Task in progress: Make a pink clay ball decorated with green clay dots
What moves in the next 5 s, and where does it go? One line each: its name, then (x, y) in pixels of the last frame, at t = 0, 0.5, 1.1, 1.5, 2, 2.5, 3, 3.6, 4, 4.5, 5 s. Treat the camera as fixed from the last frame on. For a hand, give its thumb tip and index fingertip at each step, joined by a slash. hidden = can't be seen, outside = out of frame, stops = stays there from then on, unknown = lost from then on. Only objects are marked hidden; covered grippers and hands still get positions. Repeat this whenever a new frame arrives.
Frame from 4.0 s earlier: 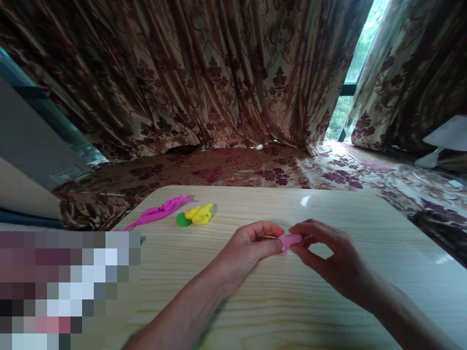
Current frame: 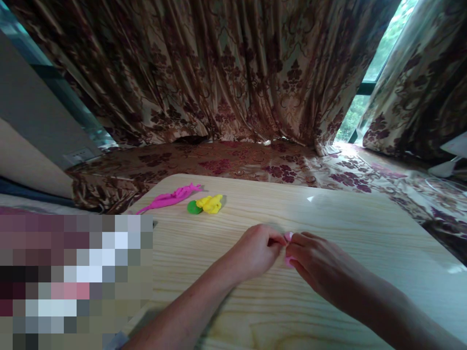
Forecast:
light pink clay piece: (289, 261) (287, 260) (293, 257) (297, 256) (298, 255) (299, 259) (296, 257) stops
left hand: (281, 248)/(293, 255) (281, 251)/(290, 256) (294, 256)/(293, 262) (298, 261)/(299, 264) (297, 260)/(296, 264) (295, 260)/(293, 261) (294, 263)/(294, 259) (290, 254)/(291, 259) (289, 253)/(289, 260) (291, 258)/(293, 261) (288, 256)/(287, 259)
right hand: (294, 259)/(288, 263) (295, 262)/(287, 265) (299, 260)/(300, 265) (307, 257)/(303, 265) (307, 257)/(302, 264) (308, 260)/(297, 262) (302, 259)/(298, 266) (304, 260)/(297, 260) (298, 258)/(293, 262) (305, 259)/(296, 263) (301, 259)/(293, 261)

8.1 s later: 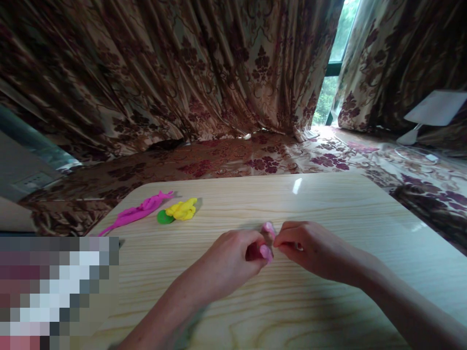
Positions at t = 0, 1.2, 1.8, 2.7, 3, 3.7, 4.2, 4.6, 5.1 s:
light pink clay piece: (266, 252) (261, 258) (261, 255) (266, 240) (270, 244) (267, 256) (270, 253) stops
left hand: (264, 258)/(268, 262) (259, 253)/(260, 262) (252, 247)/(259, 257) (264, 252)/(270, 257) (272, 244)/(277, 255) (254, 239)/(266, 243) (257, 251)/(266, 258) (262, 254)/(267, 262) (264, 255)/(268, 261)
right hand: (285, 245)/(283, 260) (269, 261)/(263, 259) (265, 256)/(262, 258) (268, 238)/(268, 244) (270, 227)/(271, 248) (270, 257)/(271, 267) (280, 257)/(265, 258) (275, 258)/(271, 261) (279, 257)/(271, 260)

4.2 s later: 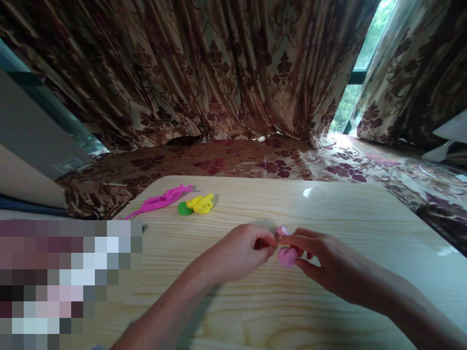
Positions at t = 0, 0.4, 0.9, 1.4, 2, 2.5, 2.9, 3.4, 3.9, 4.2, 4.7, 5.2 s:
left hand: (276, 252)/(283, 260) (280, 256)/(284, 264) (281, 256)/(285, 263) (280, 254)/(281, 259) (279, 254)/(280, 259) (285, 261)/(286, 262) (284, 257)/(287, 262) (280, 262)/(289, 263) (278, 248)/(284, 254) (278, 250)/(282, 258) (276, 257)/(277, 261) (277, 258)/(278, 261)
right hand: (298, 261)/(283, 259) (292, 261)/(288, 263) (297, 260)/(289, 263) (291, 257)/(290, 266) (297, 262)/(291, 265) (293, 259)/(292, 267) (301, 261)/(290, 268) (297, 259)/(285, 265) (291, 260)/(286, 264) (288, 257)/(284, 263) (294, 259)/(281, 261) (287, 256)/(285, 261)

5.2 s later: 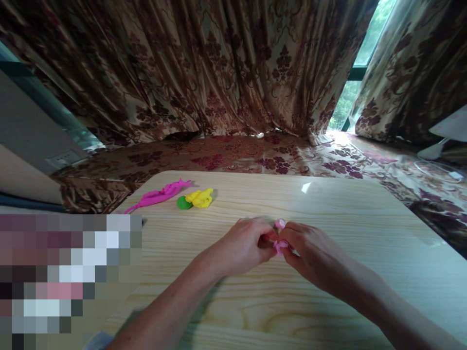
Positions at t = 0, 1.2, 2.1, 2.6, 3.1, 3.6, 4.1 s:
right hand: (284, 247)/(282, 252) (302, 248)/(288, 246) (292, 252)/(284, 254) (287, 247)/(286, 253) (287, 250)/(280, 252) (286, 247)/(284, 256) (285, 251)/(284, 257)

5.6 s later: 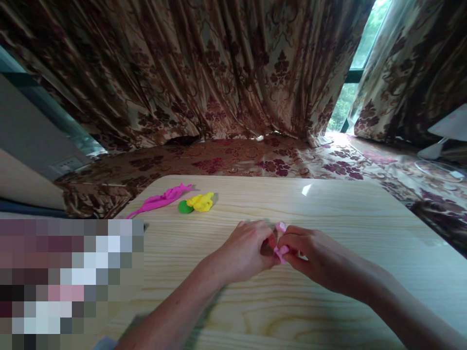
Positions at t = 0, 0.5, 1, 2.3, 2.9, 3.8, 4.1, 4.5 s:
light pink clay piece: (282, 252) (283, 250) (272, 238) (279, 240) (273, 240) (280, 251) stops
left hand: (276, 256)/(275, 252) (285, 251)/(287, 254) (271, 240)/(276, 245) (278, 234)/(281, 254) (267, 230)/(268, 244) (273, 249)/(274, 255) (272, 252)/(275, 255) (271, 254)/(276, 256)
right hand: (285, 252)/(282, 259) (303, 235)/(288, 236) (291, 241)/(282, 248) (290, 232)/(284, 240) (278, 244)/(279, 248) (283, 254)/(283, 260) (287, 255)/(276, 259) (288, 253)/(277, 257)

